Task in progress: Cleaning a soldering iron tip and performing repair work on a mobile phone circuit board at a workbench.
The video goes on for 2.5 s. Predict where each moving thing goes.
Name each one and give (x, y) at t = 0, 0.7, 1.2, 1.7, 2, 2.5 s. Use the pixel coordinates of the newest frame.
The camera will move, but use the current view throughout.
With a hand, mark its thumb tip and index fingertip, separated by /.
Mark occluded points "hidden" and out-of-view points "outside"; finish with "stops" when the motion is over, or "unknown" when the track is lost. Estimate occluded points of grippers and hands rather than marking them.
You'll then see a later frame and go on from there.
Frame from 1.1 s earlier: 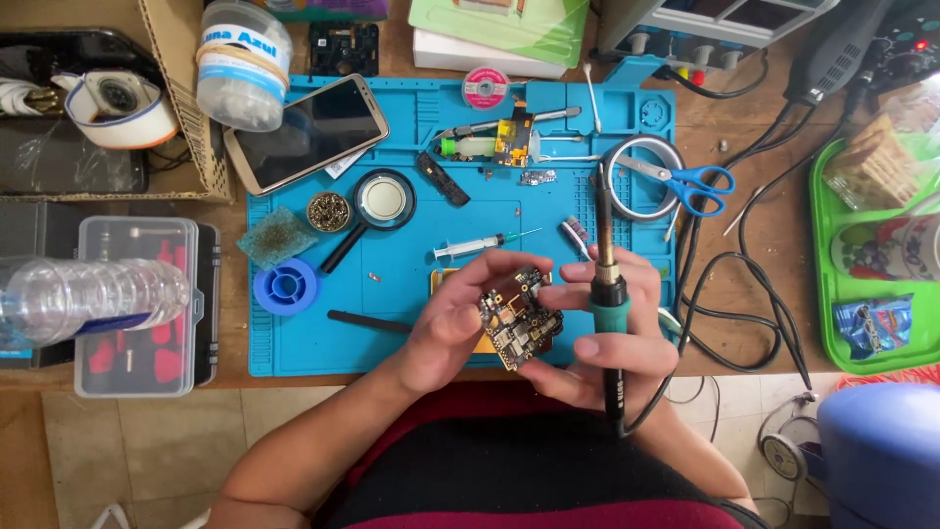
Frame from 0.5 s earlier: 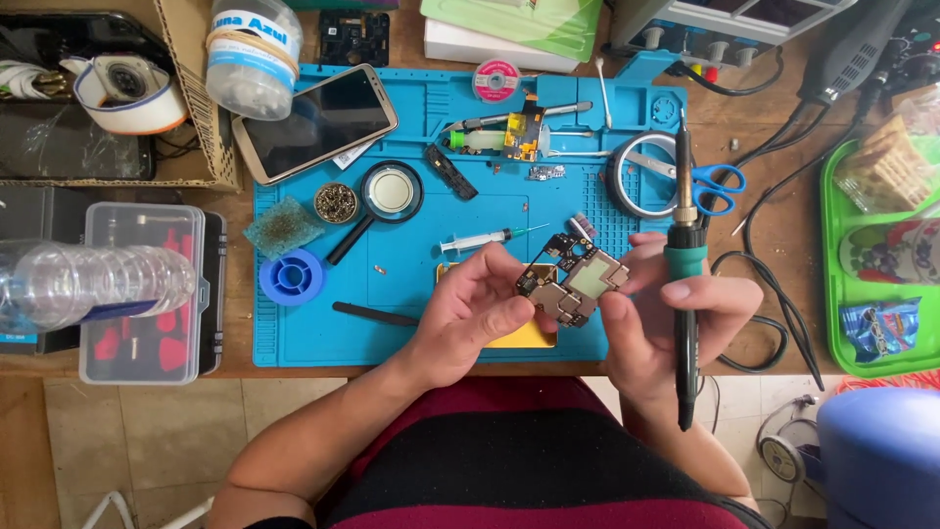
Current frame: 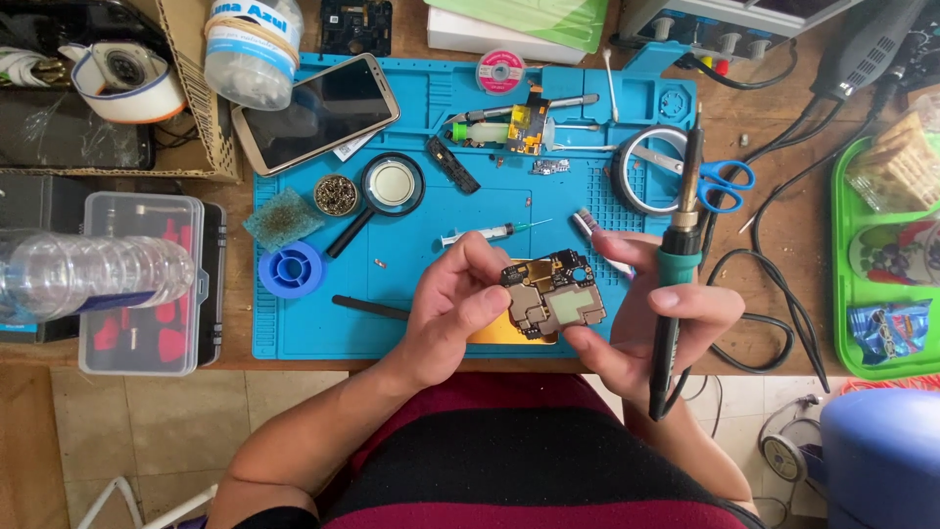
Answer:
phone circuit board: (552, 295) (560, 338) (561, 356) (550, 361) (549, 366) (546, 357)
soldering iron with green grip: (677, 264) (675, 287) (670, 298) (656, 309) (636, 323) (626, 332)
left hand: (501, 293)/(495, 289) (522, 400)/(523, 291) (537, 423)/(524, 306) (552, 428)/(522, 324) (557, 426)/(527, 323) (545, 419)/(525, 312)
right hand: (577, 332)/(663, 302) (563, 393)/(664, 330) (568, 421)/(666, 344) (552, 407)/(645, 361) (552, 402)/(624, 370) (553, 392)/(615, 373)

